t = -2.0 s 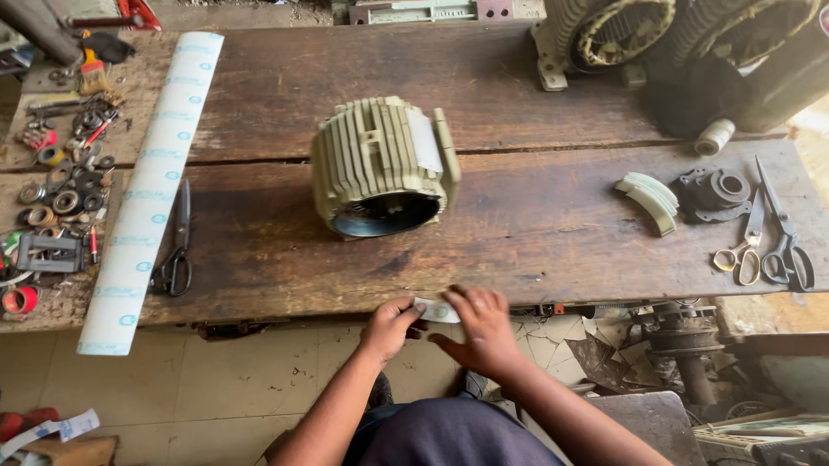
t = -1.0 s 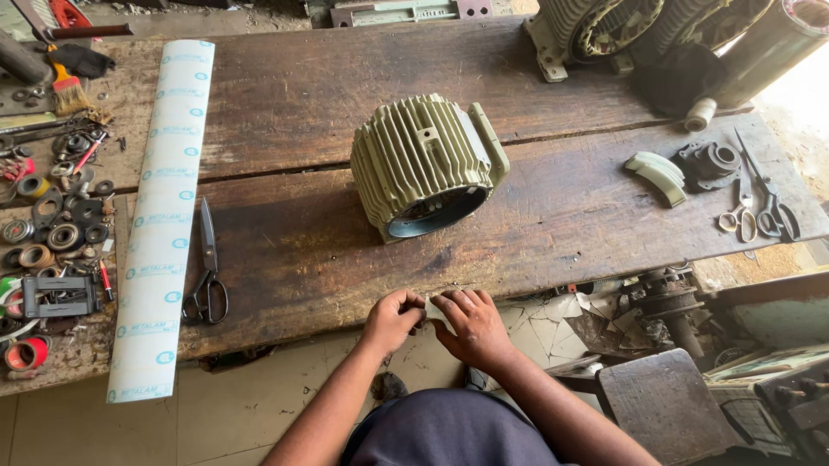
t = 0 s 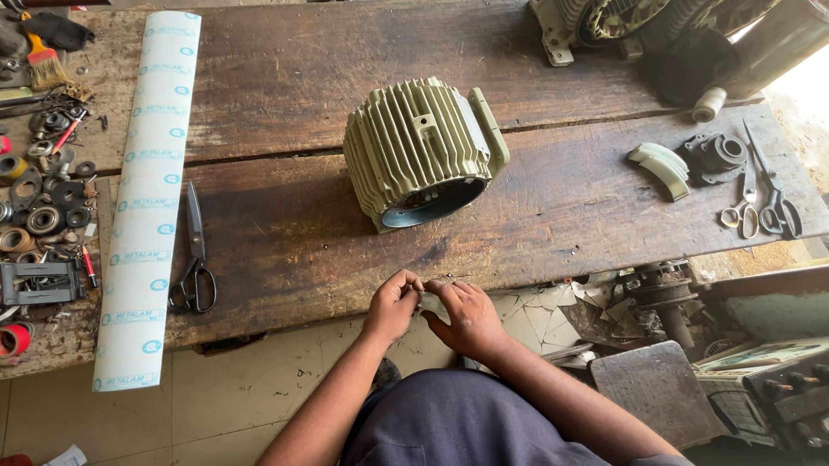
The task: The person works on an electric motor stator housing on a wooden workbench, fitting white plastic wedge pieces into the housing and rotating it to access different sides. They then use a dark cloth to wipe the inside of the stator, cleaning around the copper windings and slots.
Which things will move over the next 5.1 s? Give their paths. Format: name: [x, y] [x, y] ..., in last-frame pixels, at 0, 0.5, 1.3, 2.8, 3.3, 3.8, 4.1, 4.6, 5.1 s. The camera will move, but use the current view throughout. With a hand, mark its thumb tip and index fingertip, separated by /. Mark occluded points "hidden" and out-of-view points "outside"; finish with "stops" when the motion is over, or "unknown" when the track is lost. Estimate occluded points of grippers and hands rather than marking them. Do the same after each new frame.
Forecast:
small white insulation paper strip: [430, 300] [429, 297] [417, 299] [427, 304] [449, 300] [468, 302] [471, 295] [453, 295] [427, 291]
left hand: [416, 293]/[419, 292] [415, 301]/[416, 296] [405, 287]/[407, 284] [415, 301]/[417, 293] [433, 293]/[435, 287] [446, 302]/[453, 291] [448, 299]/[453, 284] [436, 295]/[438, 287] [415, 279]/[419, 282]
right hand: [428, 318]/[430, 285] [426, 313]/[429, 284] [409, 316]/[415, 286] [421, 317]/[427, 291] [448, 317]/[449, 290] [461, 316]/[466, 294] [467, 307]/[465, 285] [454, 307]/[456, 280] [423, 307]/[426, 277]

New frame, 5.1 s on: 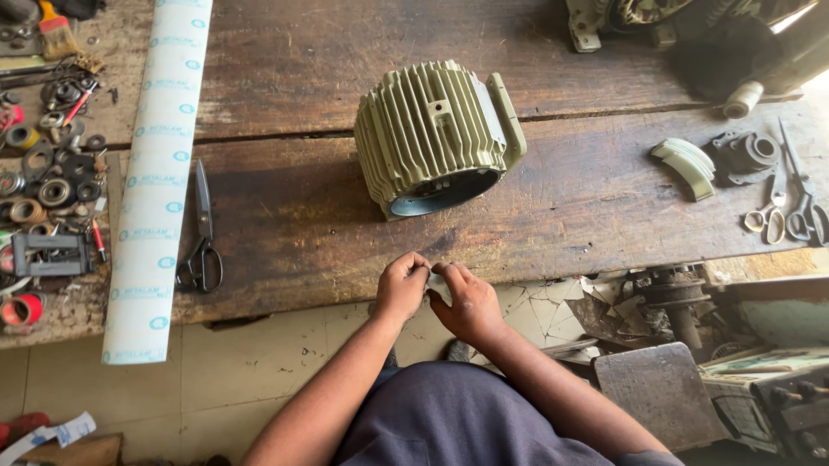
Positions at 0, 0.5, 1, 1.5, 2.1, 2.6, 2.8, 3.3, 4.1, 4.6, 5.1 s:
small white insulation paper strip: [437, 281] [437, 280] [435, 273] [426, 274] [420, 272] [418, 273] [425, 287] [417, 284] [414, 288] [417, 286] [425, 280]
left hand: [425, 268]/[429, 271] [422, 267]/[425, 267] [416, 270]/[422, 260] [413, 267]/[416, 263] [405, 265]/[412, 252] [391, 282]/[388, 279] [414, 321]/[412, 307] [406, 289]/[409, 282] [404, 283]/[405, 277] [406, 280]/[410, 275] [411, 277]/[415, 274]
right hand: [431, 297]/[436, 267] [427, 291]/[435, 263] [422, 280]/[432, 263] [414, 278]/[423, 264] [405, 283]/[419, 255] [438, 268]/[442, 250] [430, 274]/[432, 260] [413, 291]/[417, 274] [413, 306]/[415, 276] [418, 301]/[419, 274] [425, 295]/[426, 269]

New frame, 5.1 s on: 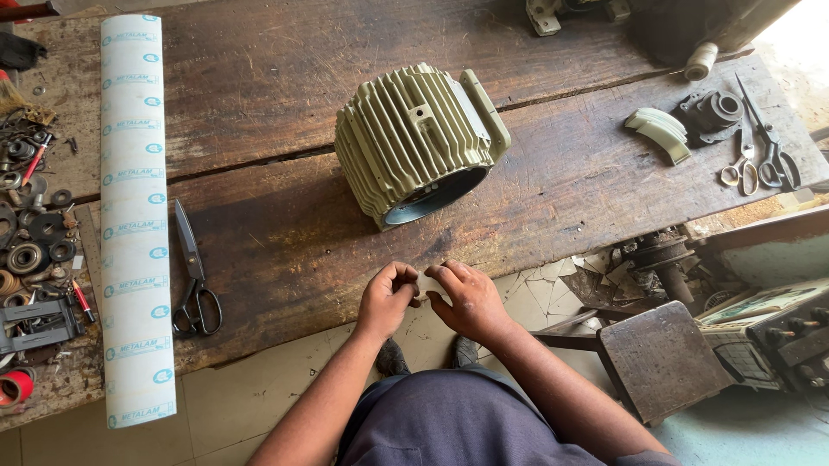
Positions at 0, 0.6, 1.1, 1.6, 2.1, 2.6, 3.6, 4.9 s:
small white insulation paper strip: [429, 283] [453, 286] [485, 283] [494, 288] [509, 287] [502, 290] [439, 294] [433, 298]
left hand: [413, 283]/[417, 279] [432, 281]/[435, 276] [462, 281]/[462, 277] [461, 288]/[465, 282] [484, 297]/[485, 281] [467, 295]/[468, 289] [424, 283]/[430, 286] [416, 288]/[421, 285]
right hand: [432, 299]/[429, 273] [456, 300]/[449, 273] [488, 302]/[480, 272] [493, 302]/[490, 279] [497, 302]/[495, 279] [498, 302]/[500, 275] [440, 311]/[440, 285] [425, 306]/[431, 284]

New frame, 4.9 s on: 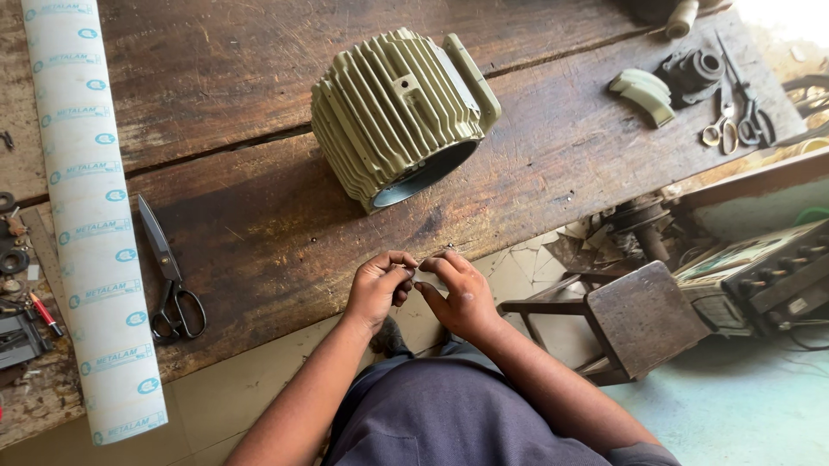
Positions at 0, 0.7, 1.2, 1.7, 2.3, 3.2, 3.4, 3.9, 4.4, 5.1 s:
small white insulation paper strip: [427, 278] [458, 272] [478, 263] [511, 197] [594, 138] stops
dark cloth: [652, 8] [652, 8] [652, 8] [652, 8] [652, 8] [652, 8] outside [579, 54] [460, 224] [420, 232]
left hand: [409, 269]/[413, 265] [433, 274]/[435, 263] [455, 268]/[452, 257] [451, 279]/[444, 261] [450, 265]/[449, 257] [478, 202]/[471, 198] [485, 196]/[475, 191] [497, 155]/[486, 146] [431, 238]/[439, 223] [369, 158]/[318, 119]
right hand: [420, 286]/[424, 265] [443, 281]/[449, 259] [471, 274]/[469, 249] [504, 209]/[504, 181] [503, 228]/[512, 222] [628, 11]/outside outside [611, 58]/[610, 40] [474, 252]/[474, 217] [396, 190]/[404, 187]

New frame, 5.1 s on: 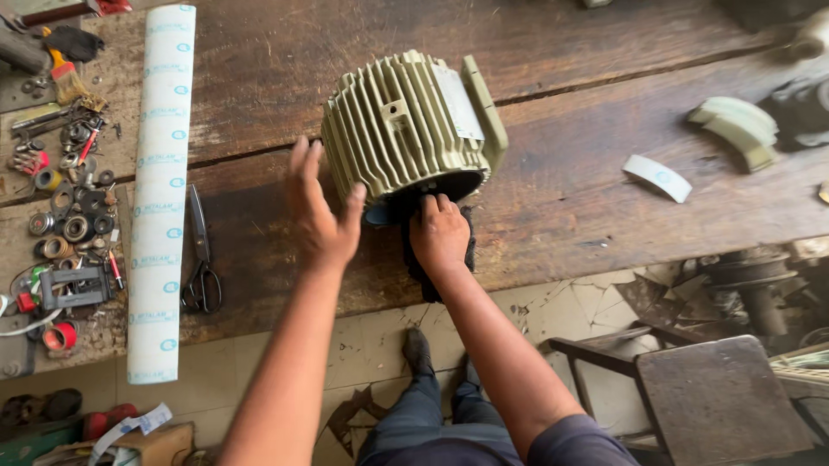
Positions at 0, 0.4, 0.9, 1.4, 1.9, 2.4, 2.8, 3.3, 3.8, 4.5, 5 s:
dark cloth: [435, 256] [425, 268] [396, 281] [410, 278] [384, 289] [392, 286] [390, 283] [393, 289] [393, 291] [436, 276] [422, 289]
left hand: [357, 184]/[314, 142] [342, 212]/[329, 171] [367, 246]/[369, 258] [366, 242]/[369, 240] [360, 247]/[365, 240] [363, 247]/[362, 244] [364, 248]/[360, 237] [359, 250]/[356, 240] [365, 251]/[359, 231] [384, 246]/[378, 243] [390, 245]/[374, 212]
right hand: [415, 211]/[423, 208] [407, 238]/[406, 218] [400, 247]/[400, 216] [416, 253]/[413, 225] [382, 253]/[380, 215] [386, 254]/[386, 223] [369, 248]/[373, 222] [382, 255]/[381, 227] [389, 251]/[390, 215] [434, 249]/[434, 224] [439, 243]/[440, 215]

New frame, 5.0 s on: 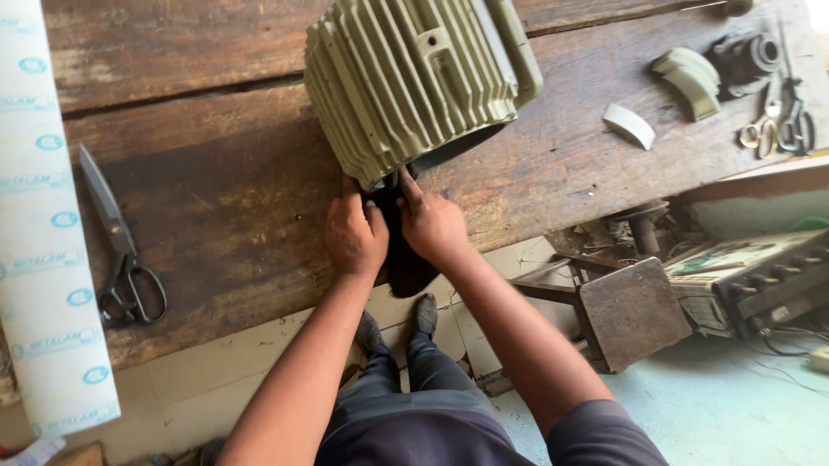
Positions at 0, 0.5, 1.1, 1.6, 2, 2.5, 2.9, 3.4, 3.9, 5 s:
dark cloth: [403, 249] [460, 214] [465, 210] [462, 212] [421, 252] [400, 239] [403, 247] [414, 243] [409, 227] [401, 185]
left hand: [371, 205]/[351, 167] [374, 204]/[354, 167] [381, 202]/[359, 169] [379, 203]/[357, 165] [379, 199]/[354, 163] [352, 204]/[344, 199] [344, 206]/[334, 198] [341, 206]/[333, 195] [345, 204]/[339, 196] [322, 215]/[313, 208]
right hand: [417, 198]/[416, 167] [480, 176]/[482, 172] [477, 188]/[476, 162] [469, 182]/[458, 152] [390, 205]/[396, 170] [418, 192]/[421, 148] [404, 206]/[394, 158] [404, 199]/[399, 163] [413, 210]/[404, 184] [361, 208]/[358, 177]

